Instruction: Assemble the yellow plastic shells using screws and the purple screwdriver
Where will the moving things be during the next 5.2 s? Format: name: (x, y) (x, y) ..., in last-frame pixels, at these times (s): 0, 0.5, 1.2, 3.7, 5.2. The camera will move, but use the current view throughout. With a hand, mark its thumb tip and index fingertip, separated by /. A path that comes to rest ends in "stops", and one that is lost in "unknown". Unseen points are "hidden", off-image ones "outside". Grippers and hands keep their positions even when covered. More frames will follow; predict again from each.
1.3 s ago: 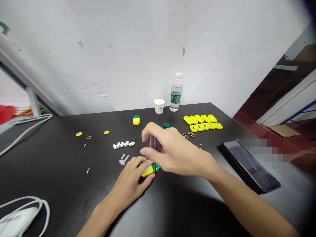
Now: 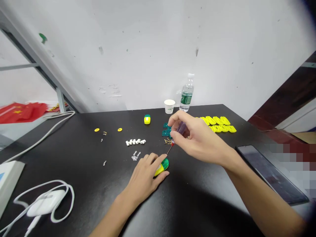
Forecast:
purple screwdriver: (178, 135) (177, 136) (177, 128) (198, 130) (193, 133)
yellow plastic shell with green cap: (161, 167) (158, 167) (151, 159) (156, 164) (156, 164)
left hand: (165, 172)/(166, 157) (162, 169)/(164, 157) (150, 149)/(153, 162) unknown
right hand: (175, 134)/(170, 130) (173, 137)/(169, 133) (175, 126)/(176, 120) (200, 129)/(198, 131) (194, 129)/(193, 134)

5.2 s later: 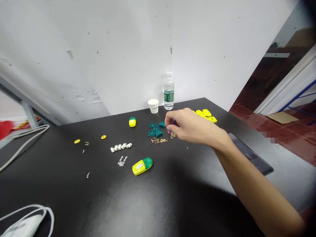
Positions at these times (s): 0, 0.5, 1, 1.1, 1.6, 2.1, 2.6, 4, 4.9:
purple screwdriver: (171, 130) (163, 134) (162, 134) (160, 136) (155, 131) (147, 139) (144, 146) hidden hidden
small metal screw: hidden (160, 148) (156, 152) (156, 153) (140, 152) (132, 161) hidden hidden hidden
right hand: (172, 127)/(171, 131) (165, 133)/(164, 137) (160, 135)/(159, 138) (159, 135)/(159, 138) (156, 131)/(154, 133) (147, 138)/(144, 141) (144, 146)/(142, 151) (146, 159)/(145, 163) (149, 157)/(150, 164)

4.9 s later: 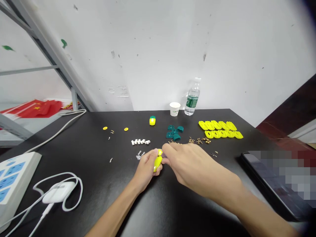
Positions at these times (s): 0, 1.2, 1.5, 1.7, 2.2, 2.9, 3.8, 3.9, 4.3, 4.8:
right hand: (174, 158)/(175, 165) (169, 157)/(171, 162) (166, 158)/(171, 163) (166, 153)/(173, 160) (174, 158)/(172, 163) (174, 159)/(162, 166) (162, 159)/(166, 164) (159, 162)/(164, 166) (176, 161)/(168, 165) (169, 159)/(167, 163)

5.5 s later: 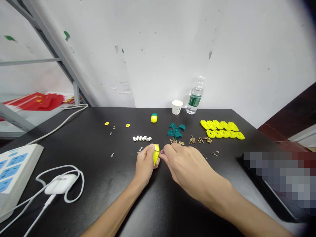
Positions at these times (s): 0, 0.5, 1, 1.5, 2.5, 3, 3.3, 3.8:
right hand: (172, 160)/(169, 164) (174, 162)/(169, 160) (178, 161)/(168, 163) (168, 158)/(171, 160) (184, 162)/(172, 162) (170, 155)/(172, 161) (170, 153)/(174, 159) (171, 157)/(171, 163)

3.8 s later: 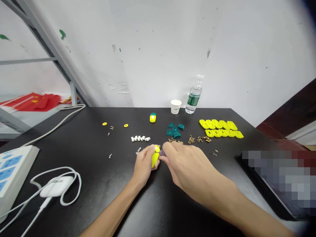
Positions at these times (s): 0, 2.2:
left hand: (157, 147)/(154, 156) (154, 145)/(161, 149)

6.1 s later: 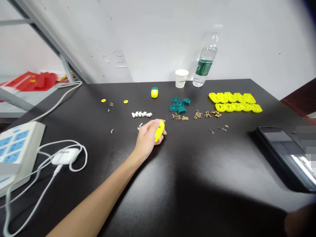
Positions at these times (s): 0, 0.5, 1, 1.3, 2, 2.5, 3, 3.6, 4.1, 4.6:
purple screwdriver: hidden hidden hidden (214, 95) (205, 100) (202, 99) (184, 114) (183, 110) (177, 115) (176, 113)
yellow plastic shell with green cap: (159, 131) (159, 131) (159, 131) (160, 132) (160, 132) (161, 131) (162, 134) (159, 136) (160, 138) (159, 134)
left hand: (161, 119)/(165, 123) (161, 120)/(165, 123) (161, 119)/(165, 122) (161, 119)/(165, 122) (161, 120)/(164, 119) (163, 122)/(168, 122) (174, 134)/(176, 139) (167, 127)/(170, 133) (162, 125)/(166, 134) (156, 117)/(169, 125)

